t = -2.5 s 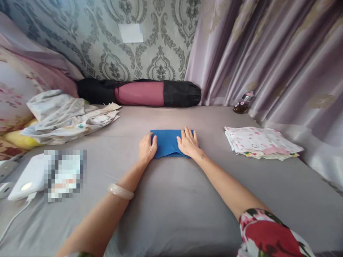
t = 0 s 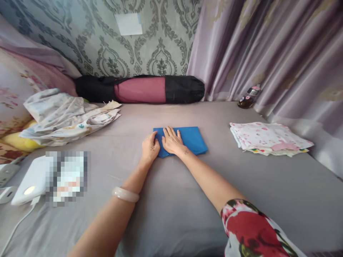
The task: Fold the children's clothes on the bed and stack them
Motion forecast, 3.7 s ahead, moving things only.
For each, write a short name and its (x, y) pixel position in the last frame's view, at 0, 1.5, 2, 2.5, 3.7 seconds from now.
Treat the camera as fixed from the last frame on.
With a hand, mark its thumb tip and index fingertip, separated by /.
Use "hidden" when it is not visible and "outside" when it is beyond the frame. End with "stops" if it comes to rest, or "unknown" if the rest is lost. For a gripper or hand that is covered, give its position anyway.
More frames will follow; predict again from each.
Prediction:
folded blue garment: (178, 141) (178, 142) (179, 141) (185, 143) (289, 128)
right hand: (164, 136)/(165, 128) (195, 128)/(195, 126) (196, 139)/(199, 140) (200, 138)/(205, 139) (312, 121)/(313, 120)

